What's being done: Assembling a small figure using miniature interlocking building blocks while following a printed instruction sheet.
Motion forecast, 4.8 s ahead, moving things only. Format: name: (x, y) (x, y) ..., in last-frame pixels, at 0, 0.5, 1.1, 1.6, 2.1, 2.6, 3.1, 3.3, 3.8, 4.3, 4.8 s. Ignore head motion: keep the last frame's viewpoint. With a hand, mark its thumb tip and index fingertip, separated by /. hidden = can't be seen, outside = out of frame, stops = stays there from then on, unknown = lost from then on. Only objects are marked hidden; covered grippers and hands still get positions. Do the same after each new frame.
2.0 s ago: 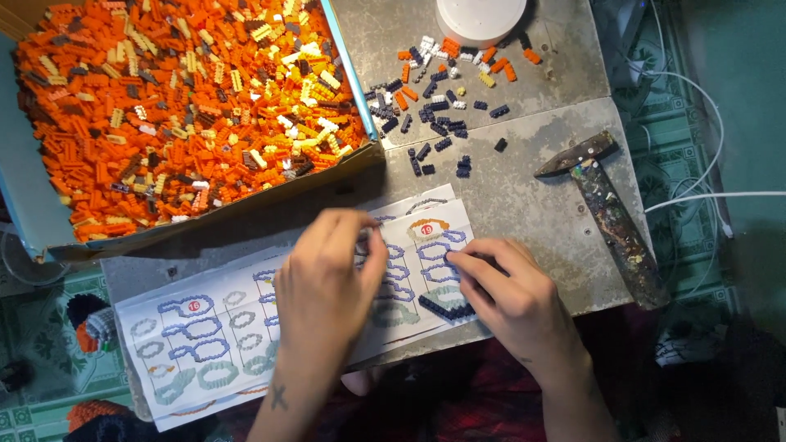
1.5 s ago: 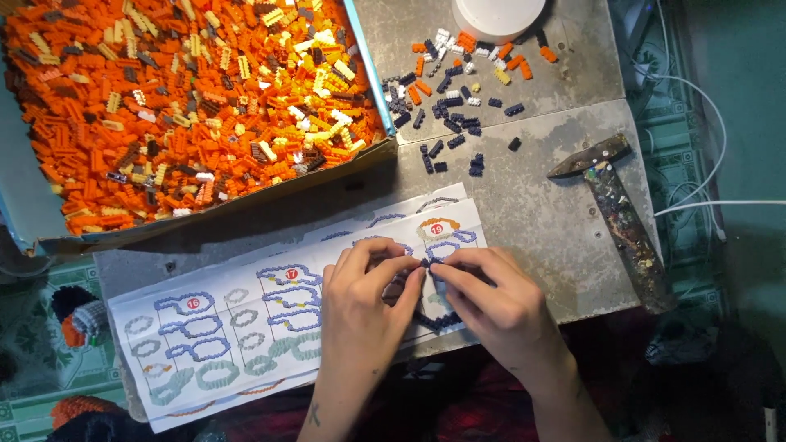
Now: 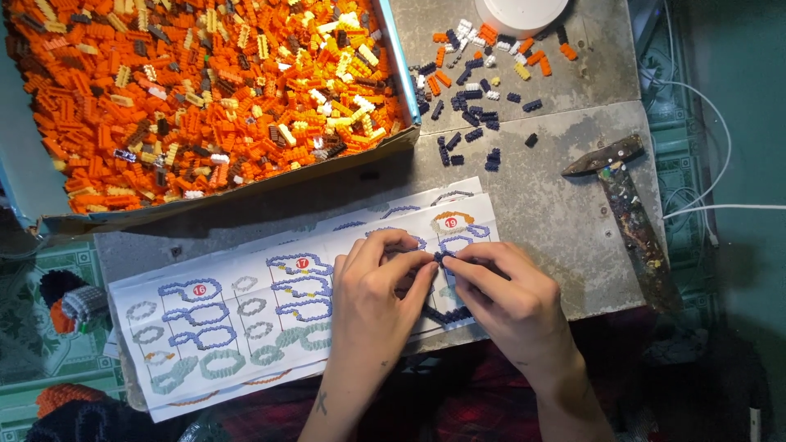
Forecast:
navy block loop assembly: (459, 313) (459, 315) (449, 319) (442, 317) (462, 309) (476, 299) (493, 282) (499, 279) (508, 275) stops
left hand: (433, 271)/(430, 261) (432, 273)/(429, 263) (432, 272)/(424, 266) (423, 274)/(418, 264) (419, 277)/(416, 265) (416, 273)/(417, 266) (417, 274)/(419, 264) (415, 273)/(417, 263) (419, 285)/(418, 270) (423, 295)/(426, 271) (432, 290)/(435, 269)
right hand: (459, 287)/(446, 264) (459, 288)/(446, 265) (449, 286)/(445, 264) (442, 278)/(433, 257) (473, 293)/(470, 268) (470, 292)/(470, 266) (496, 274)/(504, 249) (505, 269)/(510, 244) (511, 267)/(517, 244) (503, 272)/(507, 242) (503, 260)/(507, 232)

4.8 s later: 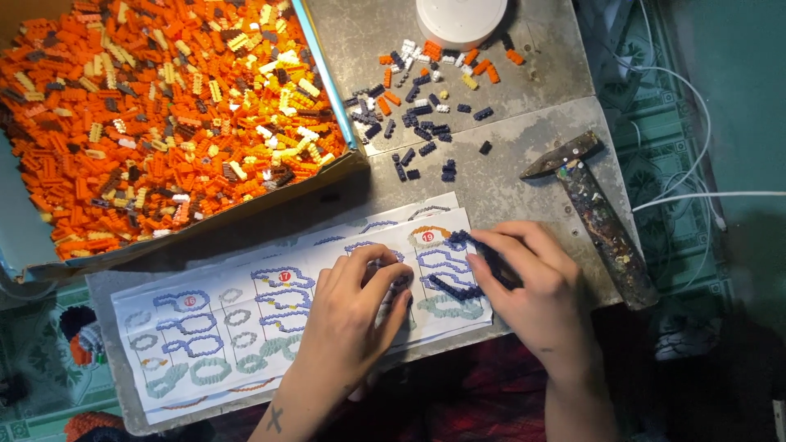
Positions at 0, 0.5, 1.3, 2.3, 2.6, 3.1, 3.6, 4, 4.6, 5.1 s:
navy block loop assembly: (480, 275) (487, 290) (491, 301) (489, 310) (489, 311) (489, 314) (489, 310) (488, 313) (478, 316) (465, 315)
small navy block: (413, 174) (413, 174) hidden (441, 269) (440, 269) (435, 264) stops
left hand: (407, 297)/(409, 276) (419, 290)/(422, 269) (399, 182)/(398, 176) (437, 283)/(434, 274) (436, 281)/(433, 275) (435, 275)/(427, 267) (428, 270)/(421, 262) (424, 267)/(420, 258) (434, 277)/(428, 263) (431, 278)/(428, 265)
right hand: (477, 262)/(477, 235) (485, 247)/(479, 223) (484, 263)/(474, 241) (474, 274)/(470, 257) (473, 275)/(467, 258) (473, 275)/(468, 259) (476, 281)/(473, 249) (477, 278)/(473, 259) (475, 294)/(458, 273) (463, 292)/(446, 270)

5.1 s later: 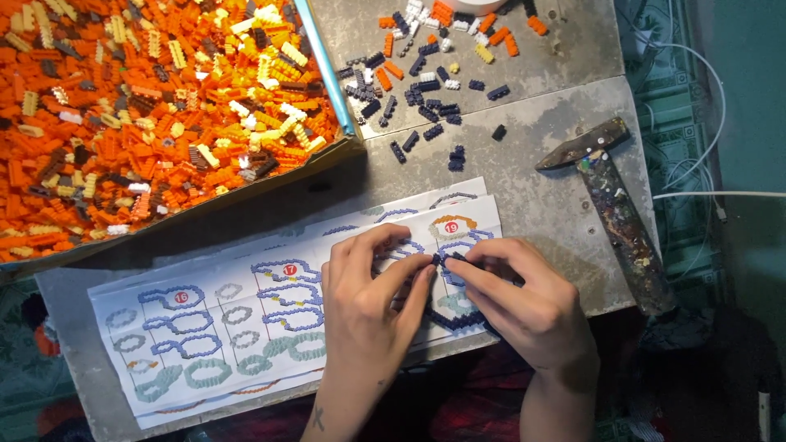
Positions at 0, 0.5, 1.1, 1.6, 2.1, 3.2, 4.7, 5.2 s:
small navy block: (456, 166) (456, 166) (456, 166) hidden hidden (436, 264) (433, 263) hidden
long navy block: (410, 141) (410, 141) (410, 141) (410, 141) (410, 141) (410, 141) (410, 141) (415, 187)
left hand: (434, 277)/(430, 262) (433, 276)/(430, 262) (428, 254)/(434, 210) (433, 173)/(434, 163) (431, 289)/(431, 269) (431, 285)/(430, 270) (427, 291)/(424, 247) (401, 153)/(397, 138)
right hand: (467, 289)/(450, 267) (464, 286)/(446, 263) (469, 285)/(453, 257) (484, 290)/(469, 268) (477, 289)/(459, 264) (470, 292)/(456, 268) (461, 285)/(447, 262) (476, 282)/(467, 265)

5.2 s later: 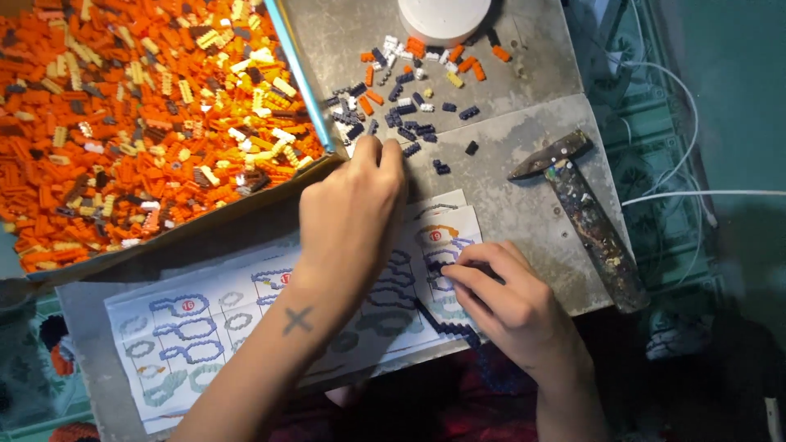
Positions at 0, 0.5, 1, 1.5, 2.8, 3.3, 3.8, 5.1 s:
navy block loop assembly: (467, 330) (468, 333) (460, 333) (447, 332) stops
long navy block: (396, 201) (401, 243) (407, 284) (404, 273) stops
left hand: (384, 175)/(379, 161) (400, 250)/(387, 244) (411, 279)/(400, 268) (401, 293)/(397, 274) stops
right hand: (457, 292)/(447, 276) (454, 292)/(446, 277) (445, 293)/(434, 272) (432, 303)/(420, 281) (431, 301)/(417, 280) stops

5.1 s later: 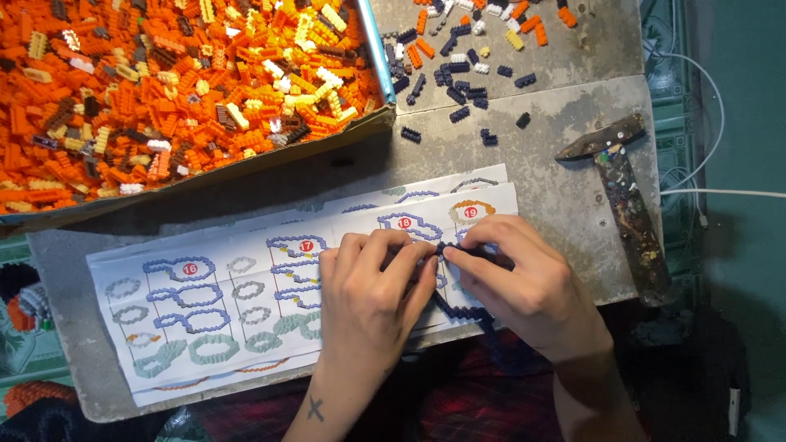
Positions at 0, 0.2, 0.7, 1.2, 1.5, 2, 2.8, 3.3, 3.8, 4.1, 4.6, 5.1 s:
long navy block: (458, 114) (458, 114) (458, 114) (458, 114) (458, 114) (458, 114) (445, 243) stops
left hand: (431, 266)/(429, 248) (432, 267)/(428, 250) (431, 269)/(429, 247) (432, 269)/(429, 247) (430, 267)/(431, 249) (446, 188)/(451, 168) (447, 264)/(445, 251) (439, 266)/(442, 238) stops
right hand: (462, 281)/(448, 256) (461, 279)/(446, 255) (466, 279)/(465, 252) (485, 276)/(473, 251) (486, 280)/(469, 248) (486, 264)/(486, 236) (485, 265)/(486, 250) (462, 259)/(462, 245) (459, 263)/(455, 243) stops

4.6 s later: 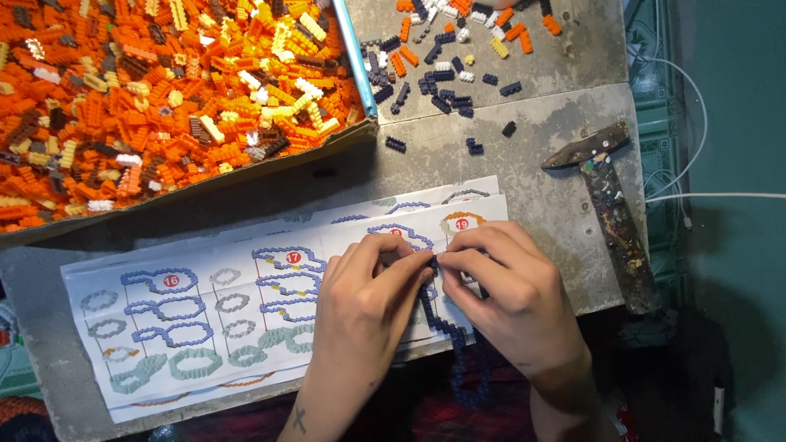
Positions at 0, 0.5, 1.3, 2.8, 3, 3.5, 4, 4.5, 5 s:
navy block loop assembly: (462, 331) (464, 330) (462, 331) (498, 288) (498, 288) (498, 284) (499, 282) (502, 289) (445, 261)
left hand: (427, 279)/(430, 256) (427, 277)/(431, 254) (427, 274)/(428, 256) (439, 295)/(437, 279) (438, 294)/(439, 279) (441, 293)/(439, 275) (429, 299)/(434, 274) (435, 314)/(450, 273) (388, 298)/(389, 271)
right hand: (446, 278)/(443, 262) (447, 278)/(441, 261) (440, 281)/(435, 261) (512, 326)/(505, 296) (513, 326)/(511, 296) (514, 322)/(512, 299) (516, 322)/(517, 298) (541, 335)/(531, 302) (509, 248)/(499, 225)

